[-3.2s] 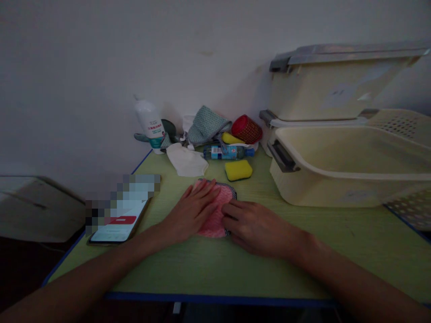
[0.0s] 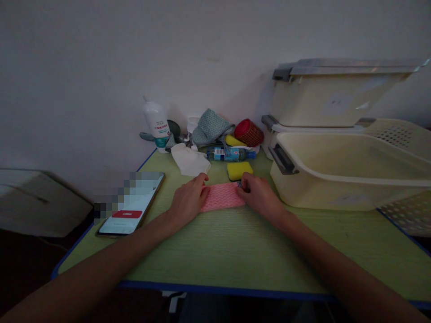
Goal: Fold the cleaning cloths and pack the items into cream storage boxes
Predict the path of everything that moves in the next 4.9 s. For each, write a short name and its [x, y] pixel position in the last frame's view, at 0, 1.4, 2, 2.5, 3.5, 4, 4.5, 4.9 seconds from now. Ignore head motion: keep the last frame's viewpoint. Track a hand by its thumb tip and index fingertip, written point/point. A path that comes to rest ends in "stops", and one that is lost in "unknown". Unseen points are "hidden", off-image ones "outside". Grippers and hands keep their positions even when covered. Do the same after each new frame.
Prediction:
pink cleaning cloth with checkered trim: [222, 196] [222, 196] [222, 196] [230, 197] [224, 197] [226, 196] [228, 183] [227, 185]
left hand: [206, 187]/[207, 182] [205, 186]/[208, 189] [203, 186]/[208, 188] [225, 204]/[230, 191] unknown
right hand: [241, 188]/[243, 191] [234, 186]/[229, 188] [235, 183]/[232, 186] [235, 184]/[230, 186] [227, 197]/[224, 181] [235, 206]/[223, 189] [243, 181]/[241, 181] [241, 176]/[245, 182]

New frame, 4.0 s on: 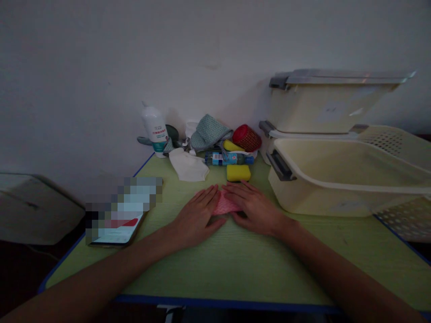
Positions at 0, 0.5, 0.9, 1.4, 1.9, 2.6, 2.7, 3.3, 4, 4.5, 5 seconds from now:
pink cleaning cloth with checkered trim: [224, 202] [226, 189] [226, 191] [227, 200] [231, 198] [228, 202] [226, 203] [220, 203] [219, 196] stops
left hand: [225, 218]/[222, 192] [215, 195]/[216, 193] [215, 187]/[211, 193] [215, 191]/[209, 202] [214, 189]/[217, 204] [209, 187]/[209, 208] [208, 187]/[207, 209] [204, 188]/[201, 204] [210, 195]/[203, 195] [213, 193]/[205, 192] [212, 193]/[205, 192]
right hand: [234, 213]/[222, 195] [242, 187]/[240, 187] [240, 182]/[243, 187] [237, 196]/[233, 193] [240, 192]/[239, 197] [234, 198]/[236, 206] [238, 194]/[235, 205] [233, 189]/[235, 204] [229, 195]/[234, 199] [225, 195]/[233, 204] [222, 198]/[233, 211]

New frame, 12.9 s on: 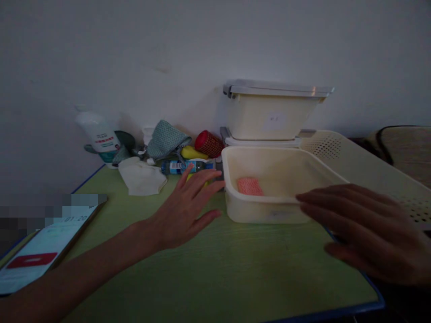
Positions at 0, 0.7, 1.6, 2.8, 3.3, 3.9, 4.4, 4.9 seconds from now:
gray-green textured cloth: [166, 140] [166, 140] [166, 140] [166, 140] [170, 135] [103, 80] [144, 81] [165, 134]
left hand: [218, 208]/[225, 186] [154, 189]/[156, 185] unknown
right hand: [318, 245]/[298, 220] [180, 248]/[182, 245] [184, 236]/[183, 218] [188, 227]/[184, 200] [188, 231]/[182, 208] [186, 223]/[184, 213] [186, 220]/[186, 216] [184, 221]/[184, 218]

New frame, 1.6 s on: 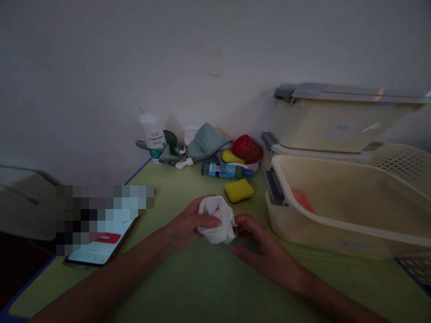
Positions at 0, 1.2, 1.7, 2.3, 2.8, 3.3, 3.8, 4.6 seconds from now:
gray-green textured cloth: [207, 142] [207, 142] [213, 139] [174, 87] [209, 87] [221, 139] stops
right hand: [233, 247]/[230, 226] [239, 238]/[232, 207] [239, 243]/[231, 215] [238, 234]/[232, 222] [236, 230]/[232, 224] [235, 230]/[231, 226] [235, 236]/[233, 230] [241, 233]/[236, 214]

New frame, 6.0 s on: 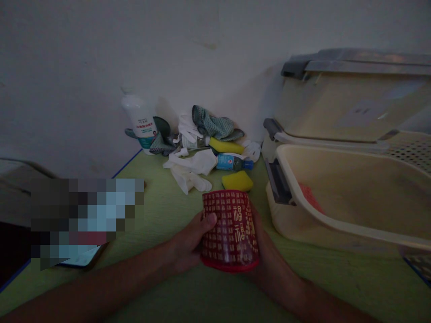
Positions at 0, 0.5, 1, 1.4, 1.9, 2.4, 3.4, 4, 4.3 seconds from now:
red container with gold characters: [229, 231] [231, 228] [230, 233] [231, 245] [230, 246] [233, 240] [235, 234] [233, 226] [233, 225]
left hand: [219, 216]/[236, 214] [222, 222]/[233, 218] [226, 223]/[231, 217] [230, 235]/[235, 227] [227, 231]/[236, 225] [215, 289]/[210, 168] [221, 267]/[231, 190] [228, 257]/[230, 192] [227, 258]/[230, 191]

